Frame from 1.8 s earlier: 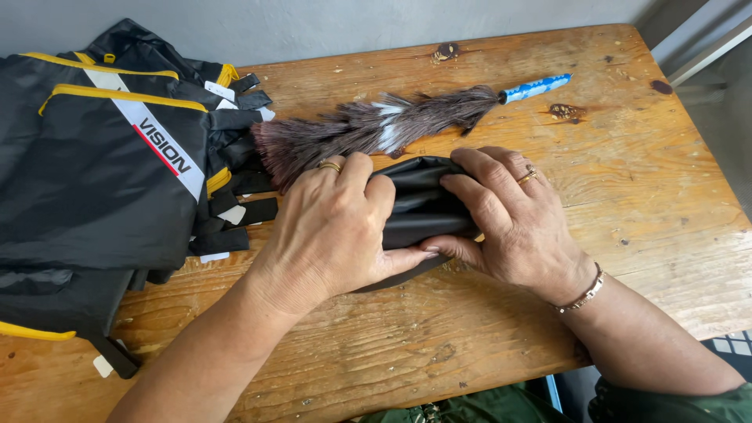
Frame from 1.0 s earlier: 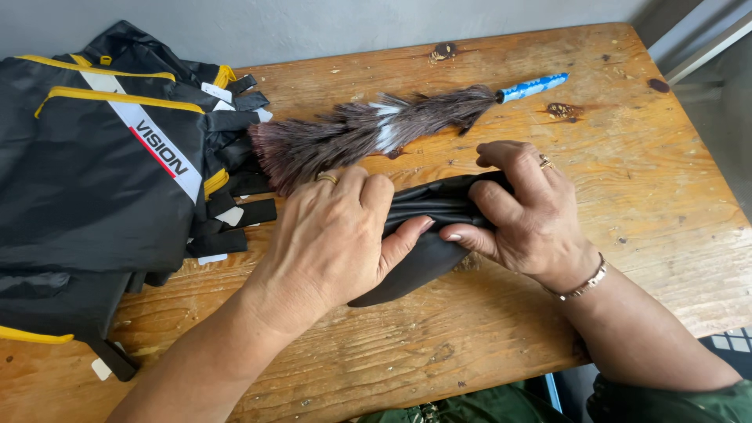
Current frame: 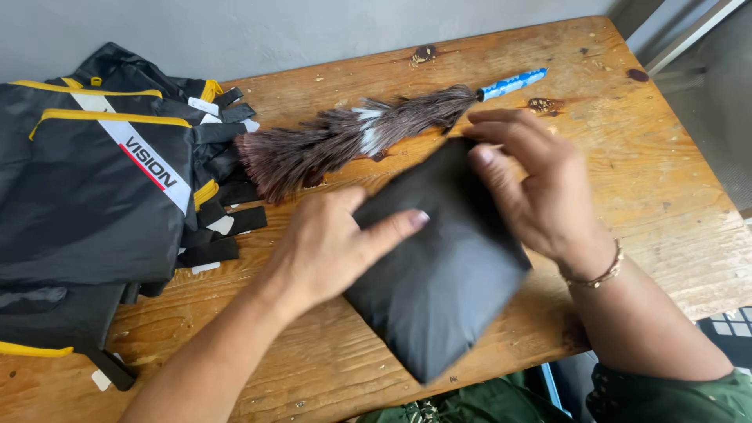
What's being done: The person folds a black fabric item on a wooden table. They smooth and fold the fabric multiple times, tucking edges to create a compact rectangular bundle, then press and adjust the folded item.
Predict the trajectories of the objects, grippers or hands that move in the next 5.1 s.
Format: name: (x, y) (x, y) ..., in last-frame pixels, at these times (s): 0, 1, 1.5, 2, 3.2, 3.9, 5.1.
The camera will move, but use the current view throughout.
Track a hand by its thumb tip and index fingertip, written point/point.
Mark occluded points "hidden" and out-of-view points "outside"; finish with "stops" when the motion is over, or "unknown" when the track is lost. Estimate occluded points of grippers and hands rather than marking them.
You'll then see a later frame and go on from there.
folded black fabric bundle: (435, 258) (387, 246) (379, 243) (382, 243) stops
left hand: (421, 219)/(352, 240) (372, 208)/(332, 189) (428, 238)/(385, 181) (440, 288)/(377, 189) (423, 282)/(390, 191) (426, 300)/(388, 188) (427, 305)/(388, 190)
right hand: (476, 150)/(464, 133) (369, 276)/(378, 194) (390, 253)/(383, 194) (377, 265)/(385, 193) (443, 300)/(393, 240) (471, 281)/(423, 223) (380, 231)/(400, 159)

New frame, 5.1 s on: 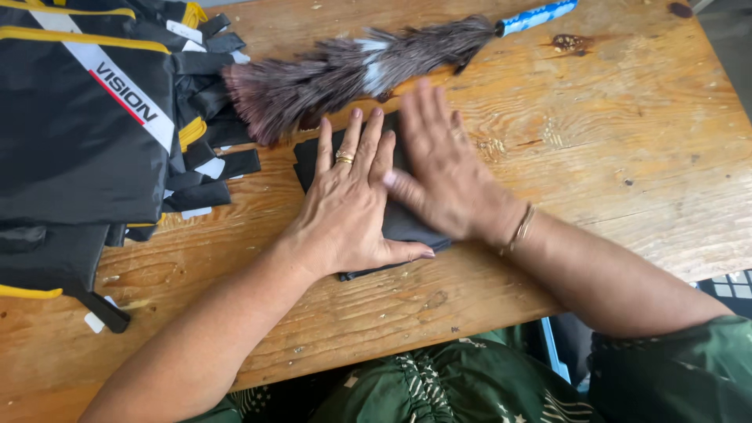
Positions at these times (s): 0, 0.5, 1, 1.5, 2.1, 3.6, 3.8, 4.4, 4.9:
folded black fabric bundle: (385, 194) (379, 191) (393, 196) (423, 225) (414, 219) (408, 221) (404, 221) (412, 223) (404, 223)
left hand: (430, 255)/(392, 128) (387, 247)/(343, 156) (374, 239)/(318, 217) (368, 193)/(335, 137) (366, 166)/(329, 166) (394, 214)/(393, 151) (396, 216)/(389, 153) (402, 220)/(398, 155) (399, 223)/(392, 158)
right hand: (382, 174)/(406, 94) (390, 154)/(426, 86) (400, 160)/(447, 138) (453, 215)/(423, 111) (407, 166)/(421, 127) (397, 293)/(394, 157) (407, 296)/(391, 157) (476, 298)/(416, 189) (425, 294)/(392, 164)

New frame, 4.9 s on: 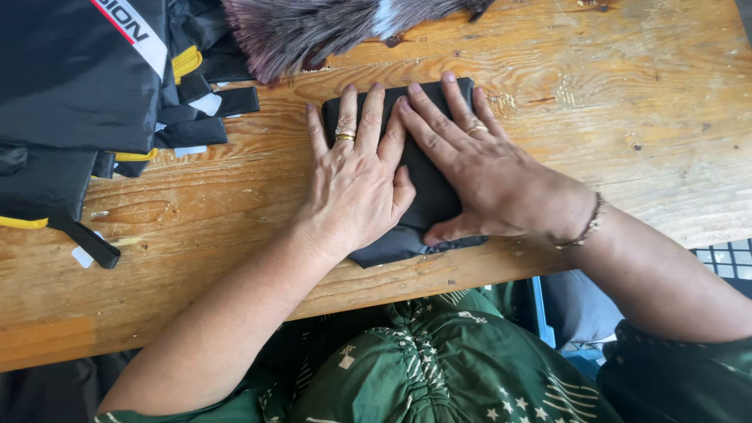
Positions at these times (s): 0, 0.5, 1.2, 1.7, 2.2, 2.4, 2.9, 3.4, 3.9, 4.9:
folded black fabric bundle: (409, 173) (407, 172) (400, 168) (448, 104) (421, 116) (399, 122) (390, 89) (397, 85) (397, 89) (389, 94)
left hand: (403, 174)/(401, 104) (403, 173)/(400, 103) (401, 141)/(372, 95) (371, 161)/(370, 84) (380, 167)/(353, 83) (363, 172)/(328, 90) (372, 167)/(356, 128) (364, 148)/(351, 146) (354, 162)/(327, 146) (316, 118)/(310, 77)
right hand: (425, 248)/(402, 106) (396, 238)/(377, 104) (445, 211)/(475, 89) (477, 132)/(456, 105) (409, 133)/(404, 87) (420, 135)/(401, 94) (406, 85)/(424, 44) (421, 76)/(430, 62) (436, 65)/(436, 53) (421, 90)/(415, 49)

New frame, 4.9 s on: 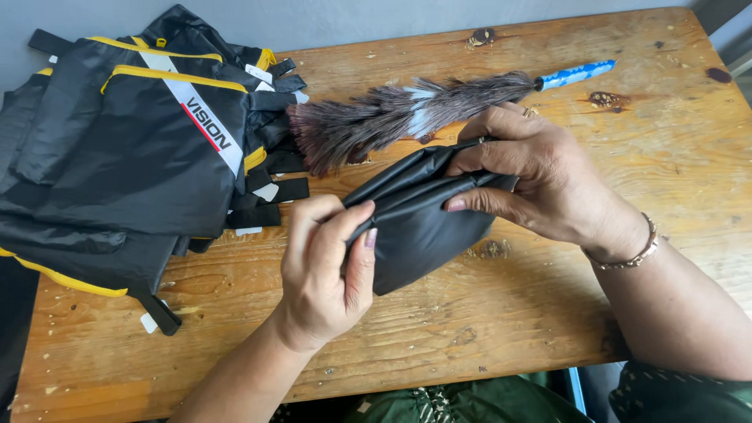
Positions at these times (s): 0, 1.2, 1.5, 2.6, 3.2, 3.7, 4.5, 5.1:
folded black fabric bundle: (425, 215) (442, 240) (439, 236) (413, 239) (442, 236) (427, 233) (448, 246) (448, 240)
left hand: (366, 235)/(362, 203) (433, 282)/(377, 253) (429, 269)/(377, 248) (405, 258)/(328, 206) (411, 221)/(376, 225) (390, 207)/(362, 205) (383, 216)/(394, 214) (437, 293)/(401, 204)
right hand: (452, 210)/(447, 177) (506, 204)/(497, 207) (503, 206)/(494, 196) (419, 260)/(474, 193) (442, 174)/(480, 165) (389, 254)/(397, 173) (499, 241)/(459, 219) (484, 251)/(464, 196)

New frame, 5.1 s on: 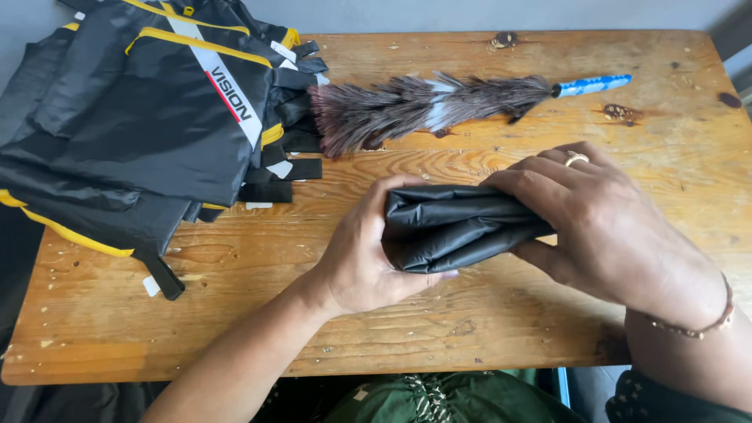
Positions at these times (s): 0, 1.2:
folded black fabric bundle: (468, 226) (474, 210)
left hand: (452, 276)/(425, 186) (438, 241)/(420, 190)
right hand: (501, 239)/(488, 184) (460, 250)/(503, 211)

